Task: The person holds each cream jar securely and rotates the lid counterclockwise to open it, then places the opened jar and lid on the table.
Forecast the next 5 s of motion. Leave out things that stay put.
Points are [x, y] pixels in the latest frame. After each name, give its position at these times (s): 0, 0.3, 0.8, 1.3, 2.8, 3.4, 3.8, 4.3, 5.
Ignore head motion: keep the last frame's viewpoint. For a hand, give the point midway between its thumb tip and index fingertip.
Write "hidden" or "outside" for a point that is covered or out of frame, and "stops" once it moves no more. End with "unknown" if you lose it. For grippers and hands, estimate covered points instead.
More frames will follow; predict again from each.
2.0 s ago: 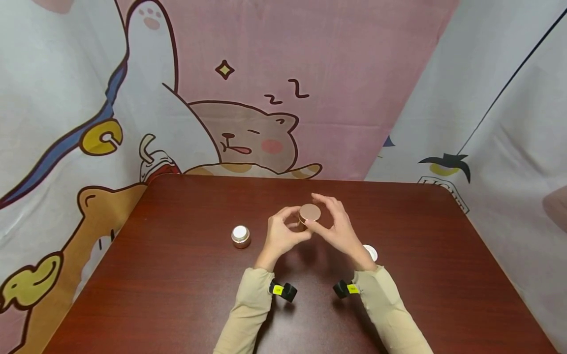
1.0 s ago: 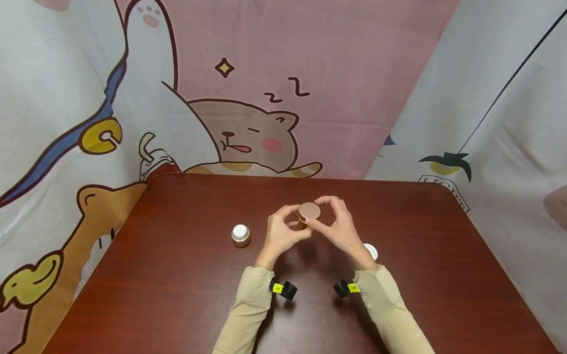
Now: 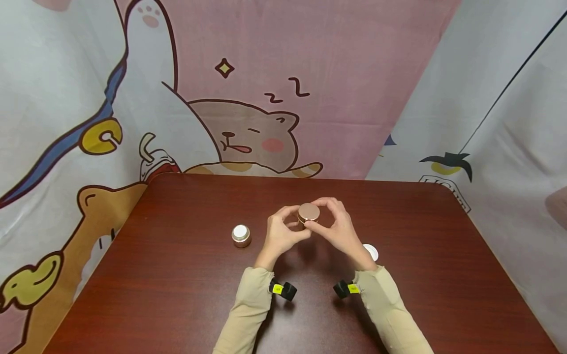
gold cream jar with white top: [304, 220] [304, 220] [304, 221] [305, 221] [304, 217] [301, 216] [300, 216] [294, 215] [286, 215]
rose-gold jar lid with white interior: [308, 212] [308, 212] [308, 212] [310, 211] [328, 209] [340, 212] [351, 220] [367, 228] [386, 240]
left hand: [314, 221] [314, 220] [314, 221] [315, 221] [311, 222] [308, 221] [306, 220] [301, 219] [293, 219]
right hand: [316, 216] [315, 214] [315, 213] [316, 213] [335, 211] [348, 215] [361, 221] [375, 229] [391, 241]

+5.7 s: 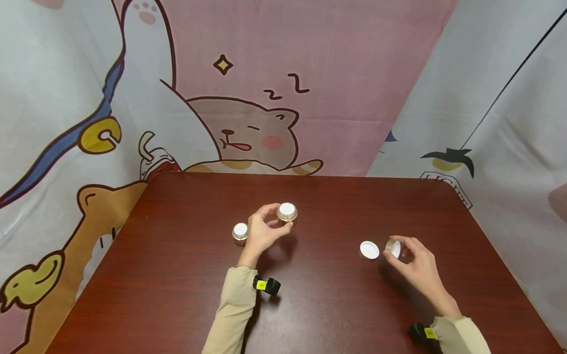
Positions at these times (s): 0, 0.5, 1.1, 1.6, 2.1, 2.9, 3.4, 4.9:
gold cream jar with white top: [286, 213] [284, 213] [284, 212] [283, 214] [282, 215] [284, 225] [283, 229] [282, 230]
rose-gold jar lid with white interior: [393, 249] [397, 254] [397, 260] stops
left hand: [293, 217] [292, 217] [291, 217] [291, 217] [291, 220] [289, 229] stops
right hand: [394, 247] [400, 255] [400, 261] [398, 264] stops

